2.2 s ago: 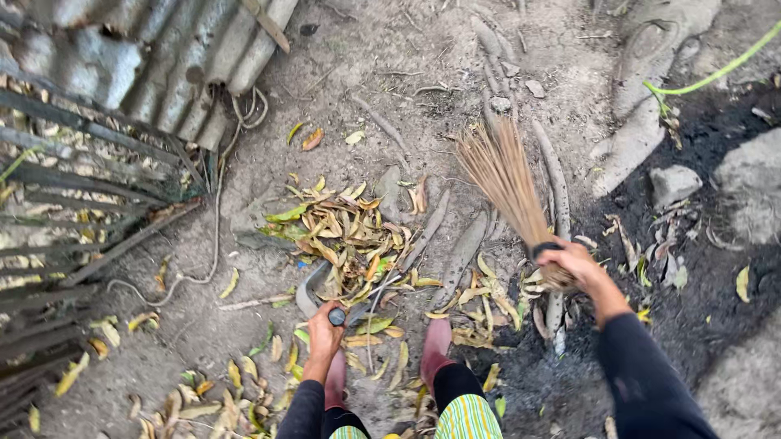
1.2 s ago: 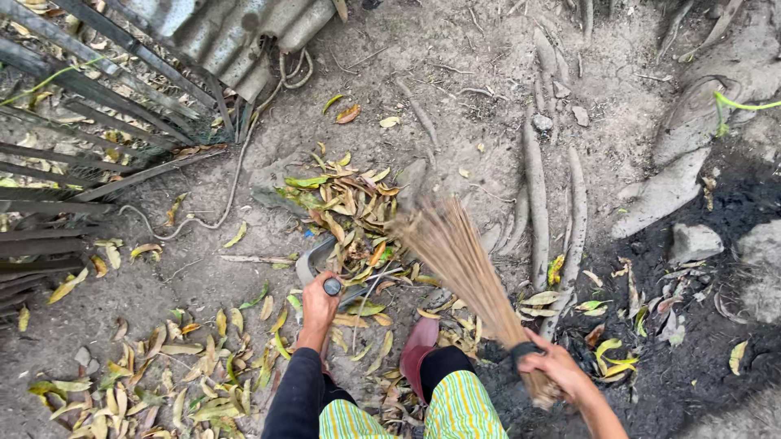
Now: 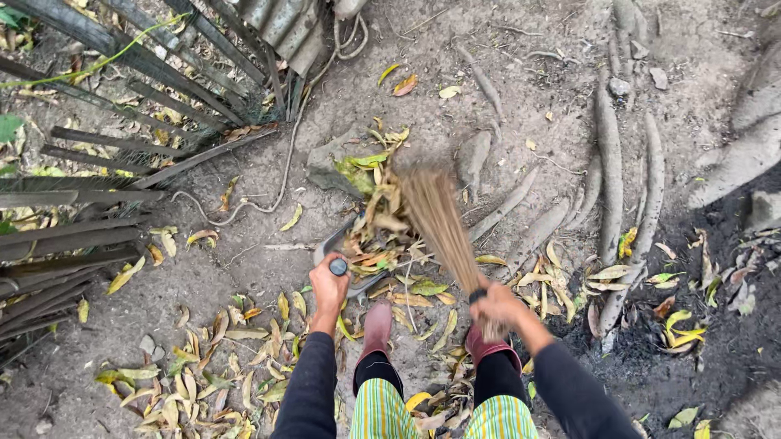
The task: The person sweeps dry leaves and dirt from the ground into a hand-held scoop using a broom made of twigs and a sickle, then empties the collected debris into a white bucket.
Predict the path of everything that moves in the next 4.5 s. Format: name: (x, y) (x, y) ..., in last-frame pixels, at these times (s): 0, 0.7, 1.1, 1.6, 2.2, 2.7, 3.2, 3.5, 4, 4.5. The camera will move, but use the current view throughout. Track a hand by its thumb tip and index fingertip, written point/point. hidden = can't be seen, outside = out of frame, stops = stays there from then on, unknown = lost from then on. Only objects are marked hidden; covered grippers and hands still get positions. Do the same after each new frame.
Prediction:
twig broom: (449, 244) (409, 296) (387, 299) (428, 338) outside outside outside outside outside outside
grey long-handled scoop: (348, 256) (343, 244) (343, 245) (375, 268) outside outside outside outside outside outside
pile of dry leaves: (378, 217) (362, 219) (358, 218) (403, 268) outside outside outside outside hidden hidden
left hand: (346, 271)/(344, 261) (351, 275)/(351, 264) (348, 287)/(340, 278) (361, 322)/(351, 315) outside outside outside outside outside outside
right hand: (474, 312)/(475, 278) (409, 372)/(428, 340) (399, 391)/(416, 345) outside/(452, 397) outside outside outside outside outside outside

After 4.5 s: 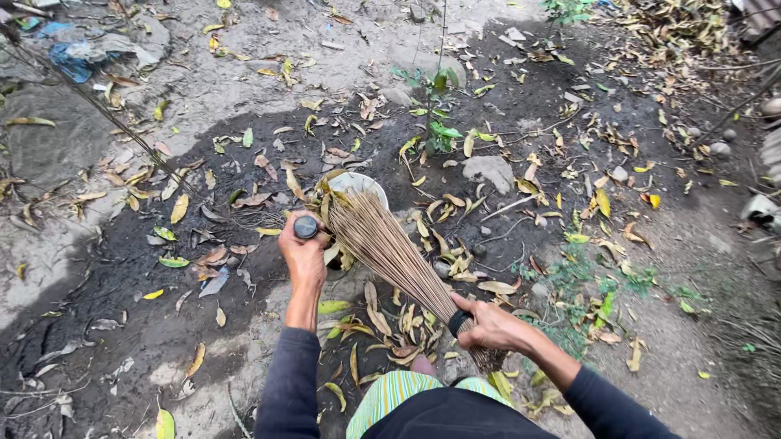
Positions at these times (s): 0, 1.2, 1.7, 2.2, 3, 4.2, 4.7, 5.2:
twig broom: (400, 266) (485, 224) (511, 224) (496, 224) (475, 258) outside outside outside
grey long-handled scoop: (338, 222) (383, 215) (386, 200) (405, 185) (407, 348) outside outside outside
pile of dry leaves: (332, 213) (439, 192) (480, 189) (480, 189) hidden hidden hidden hidden
left hand: (324, 238)/(316, 222) (472, 251)/(483, 245) (496, 250)/(500, 250) (510, 255)/(514, 253) (441, 360)/(436, 353) outside outside outside
right hand: (466, 344)/(456, 291) (551, 252)/(527, 243) (600, 239)/(569, 223) (563, 238)/(542, 233) (597, 267)/(560, 254) (356, 407)/(337, 411) (207, 381)/(197, 399) (97, 430)/outside

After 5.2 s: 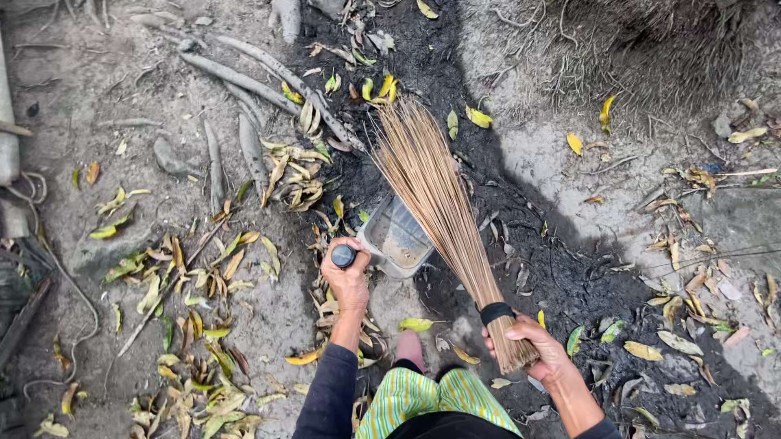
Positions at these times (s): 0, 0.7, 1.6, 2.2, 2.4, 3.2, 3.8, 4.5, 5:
twig broom: (449, 226) (433, 144) (439, 45) outside outside (463, 22) outside outside outside
grey long-handled scoop: (397, 237) (377, 128) (375, 18) outside outside outside outside outside outside
left hand: (367, 252)/(357, 248) (351, 140)/(342, 128) (357, 36)/(350, 19) (364, 11)/outside (377, 6)/outside (392, 12)/outside (352, 14)/(345, 1) (314, 1)/outside outside
right hand: (509, 333)/(490, 315) (463, 237)/(469, 219) (462, 128)/(474, 115) (518, 37)/(538, 10) (517, 3)/outside (535, 52)/(524, 44) (510, 4)/outside outside outside

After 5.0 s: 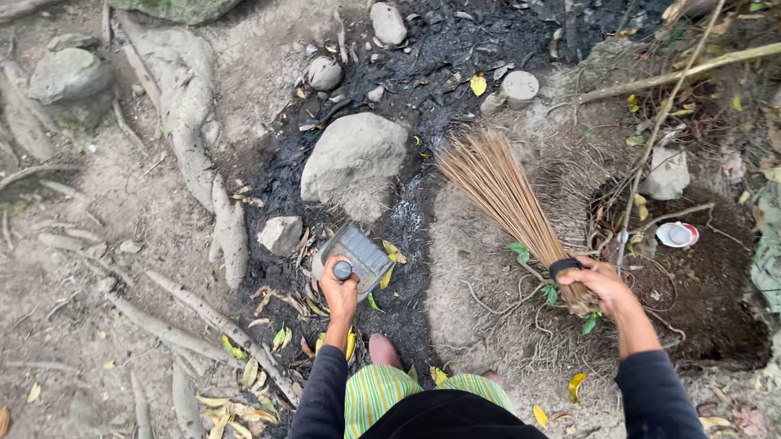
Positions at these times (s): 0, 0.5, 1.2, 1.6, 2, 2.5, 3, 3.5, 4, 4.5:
twig broom: (512, 213) (475, 237) (499, 109) (481, 140) (478, 78) (499, 123) (460, 229) (419, 308) (396, 345) (435, 351)
grey long-handled scoop: (354, 262) (348, 265) (328, 237) (318, 238) (312, 246) (334, 242) (347, 265) (312, 352) (318, 350) (332, 345)
left hand: (353, 277)/(349, 267) (364, 275)/(365, 262) (342, 275)/(341, 264) (335, 280)/(333, 269) (338, 283)/(335, 271) (365, 271)/(363, 260) (366, 310)/(366, 299) (339, 389)/(337, 380) (350, 389)/(348, 378) (355, 388)/(354, 378)
right hand: (563, 281)/(570, 258) (511, 305)/(524, 276) (522, 159)/(537, 140) (553, 159)/(543, 146) (532, 104)/(533, 87) (593, 146)/(580, 120) (528, 289)/(520, 267) (493, 357)/(486, 338) (451, 420)/(445, 372) (459, 438)/(465, 412)

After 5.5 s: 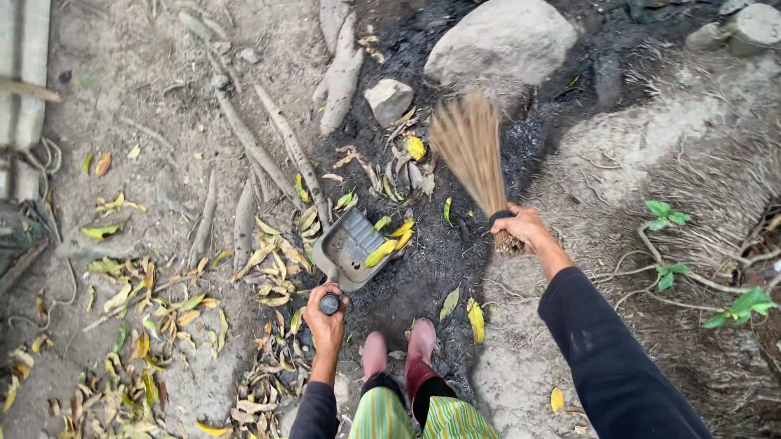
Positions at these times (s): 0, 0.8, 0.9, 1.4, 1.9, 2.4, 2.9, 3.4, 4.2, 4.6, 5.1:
twig broom: (480, 168) (431, 231) (448, 233) (395, 294) (419, 283) (512, 284) (449, 322) (426, 354) (418, 332) (389, 322) (439, 294)
grey long-handled scoop: (353, 249) (328, 277) (328, 276) (313, 286) (311, 288) (314, 289) (319, 285) (334, 284) (323, 289) stops
left hand: (346, 300)/(337, 293) (336, 327)/(328, 320) (336, 327)/(329, 319) (331, 332)/(328, 323) (331, 337)/(323, 327) (327, 343)/(319, 333) (333, 342)/(325, 331) (341, 347)/(338, 338) (337, 348)/(331, 340) (332, 343)/(326, 333) (331, 336)/(322, 328)
right hand: (496, 230)/(509, 205) (485, 285)/(481, 253) (512, 302)/(511, 268) (443, 375)/(446, 338) (432, 359)/(445, 333) (498, 368)/(530, 339) outside/(489, 415) outside/(429, 432) outside/(469, 414) (398, 419)/(417, 381) (461, 397)/(470, 372)

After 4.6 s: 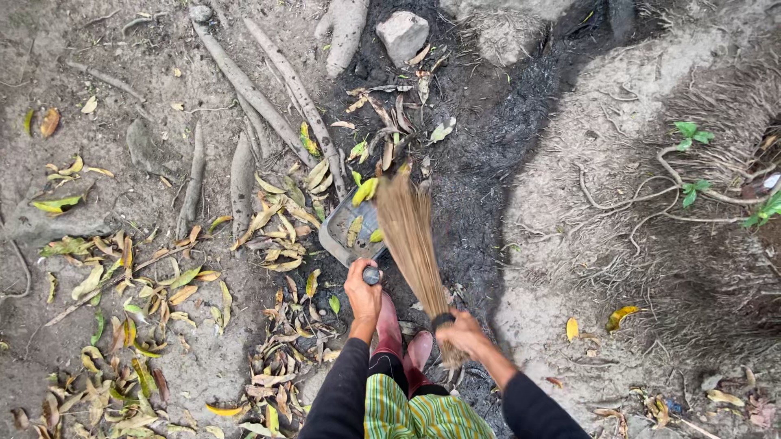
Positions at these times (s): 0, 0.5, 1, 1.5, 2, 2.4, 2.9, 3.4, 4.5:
twig broom: (417, 259) (464, 226) (477, 214) (485, 195) (505, 124) (526, 109) (502, 157) (465, 167) (454, 121)
grey long-handled scoop: (355, 229) (358, 225) (375, 220) (391, 206) (390, 208) (386, 209) (385, 212) (380, 214) (379, 221)
left hand: (377, 275)/(372, 266) (375, 269)/(367, 261) (379, 268)/(369, 261) (388, 250)/(378, 243) (394, 250)/(384, 243) stops
right hand: (441, 341)/(448, 309) (499, 310)/(499, 290) (579, 293)/(568, 262) (588, 260)/(570, 227) (546, 181)/(544, 163) (654, 171)/(636, 138) (637, 204)/(606, 165) (562, 207)/(546, 183) (532, 178)/(530, 164)

